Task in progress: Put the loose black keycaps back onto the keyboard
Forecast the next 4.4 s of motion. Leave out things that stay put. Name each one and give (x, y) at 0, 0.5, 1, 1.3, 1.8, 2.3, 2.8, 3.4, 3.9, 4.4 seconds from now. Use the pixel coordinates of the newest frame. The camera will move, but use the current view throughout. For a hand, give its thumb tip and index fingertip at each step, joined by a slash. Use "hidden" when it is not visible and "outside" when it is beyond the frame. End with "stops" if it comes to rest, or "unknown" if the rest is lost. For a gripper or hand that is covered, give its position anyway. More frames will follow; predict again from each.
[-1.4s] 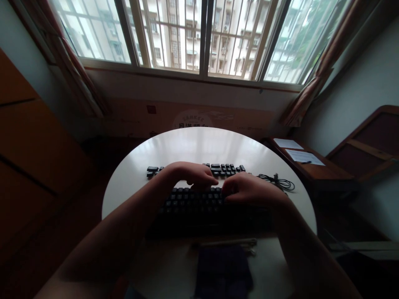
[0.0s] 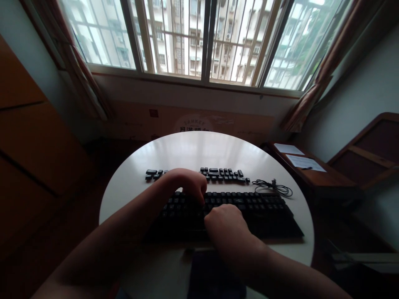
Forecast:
black keycap: hidden hidden hidden hidden hidden hidden hidden hidden (199, 168) (230, 167)
left hand: (202, 206)/(195, 201) (199, 207)/(193, 201) (200, 208)/(194, 200) (200, 207)/(195, 199) (199, 205)/(195, 198) (211, 150)/(204, 153) (201, 158)/(200, 160) (203, 169)/(202, 168) (200, 164)/(201, 166) (227, 171)/(229, 168)
right hand: (217, 225)/(215, 230) (224, 232)/(221, 231) (219, 213)/(213, 190) (218, 215)/(210, 185) (217, 214)/(208, 189) (217, 215)/(209, 189) (219, 201)/(212, 186) (233, 176)/(230, 177) (234, 175)/(231, 176) (232, 179)/(232, 168)

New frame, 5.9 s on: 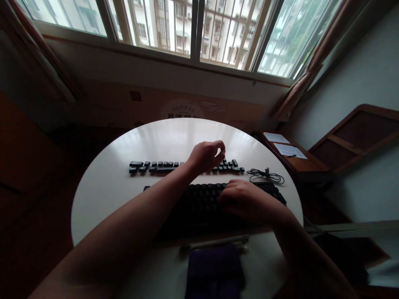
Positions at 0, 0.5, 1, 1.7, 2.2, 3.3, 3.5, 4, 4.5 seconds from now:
black keycap: hidden hidden hidden hidden (197, 163) (232, 164) (234, 166) (237, 171) (233, 199)
left hand: (221, 152)/(222, 154) (197, 132)/(198, 136) (190, 131)/(192, 134) (199, 158)/(198, 158) (197, 160)/(197, 160) (233, 163)/(232, 162) (234, 164)/(232, 164) (231, 154)/(226, 162) (228, 150)/(219, 161)
right hand: (225, 209)/(222, 207) (223, 208)/(229, 212) (226, 210)/(225, 213) (230, 174)/(227, 172) (231, 173)/(228, 171) (232, 168)/(234, 161) (232, 170)/(232, 164) (236, 175)/(235, 172) (237, 205)/(234, 198)

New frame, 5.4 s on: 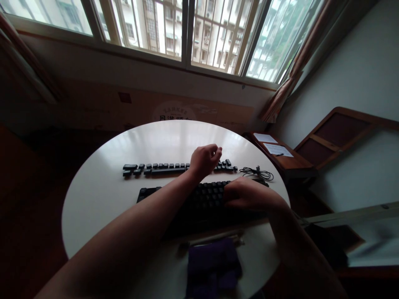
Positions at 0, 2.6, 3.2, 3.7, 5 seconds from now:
black keycap: hidden (218, 162) (233, 197) (233, 204) hidden
right hand: (229, 206)/(232, 203) (221, 166)/(219, 163) (236, 204)/(234, 201) (233, 206)/(235, 211) (220, 157)/(216, 158)

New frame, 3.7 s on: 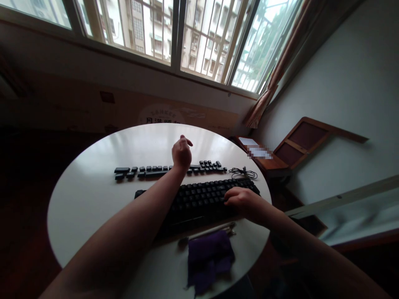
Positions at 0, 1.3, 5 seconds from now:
right hand: (225, 203)/(227, 207) (212, 160)/(208, 160) (243, 179)/(234, 175)

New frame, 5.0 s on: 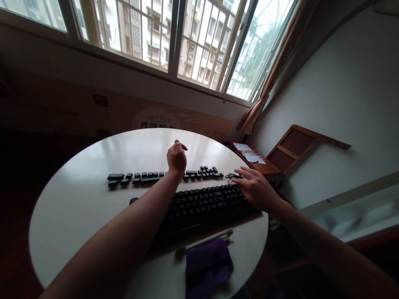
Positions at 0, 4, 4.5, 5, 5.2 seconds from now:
right hand: (240, 186)/(231, 181) (251, 198)/(244, 197) (261, 198)/(246, 188) (252, 197)/(241, 196) (236, 176)/(229, 175)

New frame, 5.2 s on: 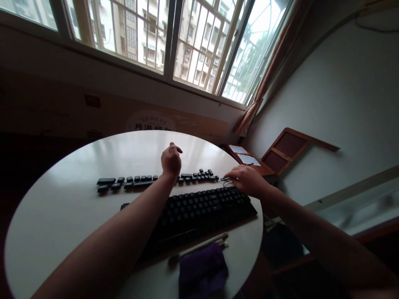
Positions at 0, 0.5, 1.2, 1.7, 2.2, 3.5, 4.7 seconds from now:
black keycap: (210, 172) (202, 170) (211, 164) (248, 193) (246, 197) (248, 200) hidden
right hand: (231, 179)/(225, 179) (199, 169)/(204, 168) (211, 165)/(211, 161) (248, 194)/(247, 192) (246, 198)/(245, 198) (254, 206)/(245, 197) (220, 152)/(224, 139)

